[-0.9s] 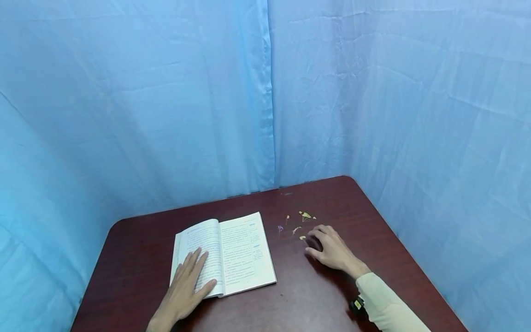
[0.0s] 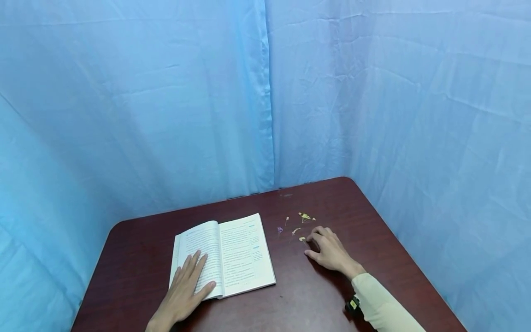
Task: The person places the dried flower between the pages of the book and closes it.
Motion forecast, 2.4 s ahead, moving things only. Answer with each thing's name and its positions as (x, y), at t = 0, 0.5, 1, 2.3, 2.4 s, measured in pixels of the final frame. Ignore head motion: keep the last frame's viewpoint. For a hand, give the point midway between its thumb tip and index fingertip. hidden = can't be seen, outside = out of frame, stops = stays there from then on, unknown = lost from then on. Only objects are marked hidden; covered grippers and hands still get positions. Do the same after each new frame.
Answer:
small pale yellow dried flower: (303, 239) (303, 239) (302, 240) (276, 237) (271, 237)
right hand: (309, 245) (310, 242) (312, 241) (286, 238) (282, 238)

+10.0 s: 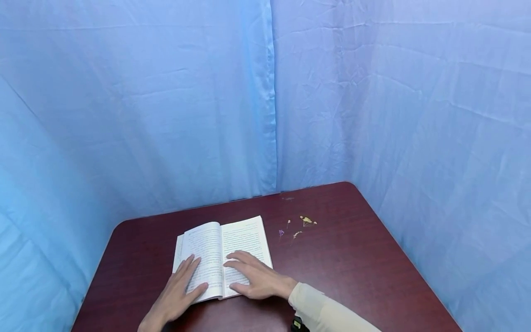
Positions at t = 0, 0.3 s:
right hand: (232, 273) (253, 260)

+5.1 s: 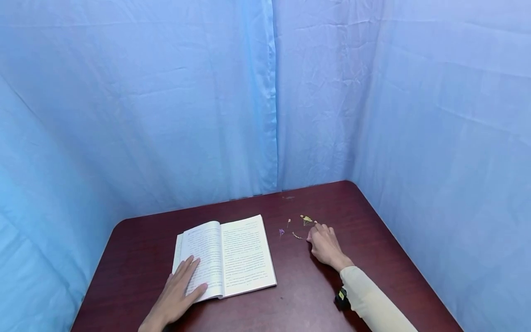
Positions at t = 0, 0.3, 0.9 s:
thin curved dried flower sprig: (297, 237) (295, 235) (266, 236)
right hand: (314, 239) (312, 237) (281, 237)

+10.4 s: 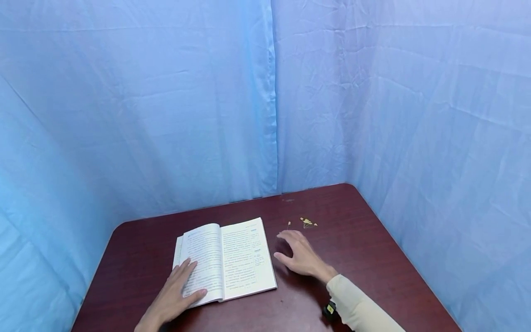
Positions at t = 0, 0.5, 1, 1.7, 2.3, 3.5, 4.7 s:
purple dried flower: hidden (281, 234) (281, 234) (282, 233) (281, 238) (249, 244) (233, 250)
right hand: (280, 244) (286, 239) (285, 237) (292, 235) (294, 237) (263, 242) (244, 239)

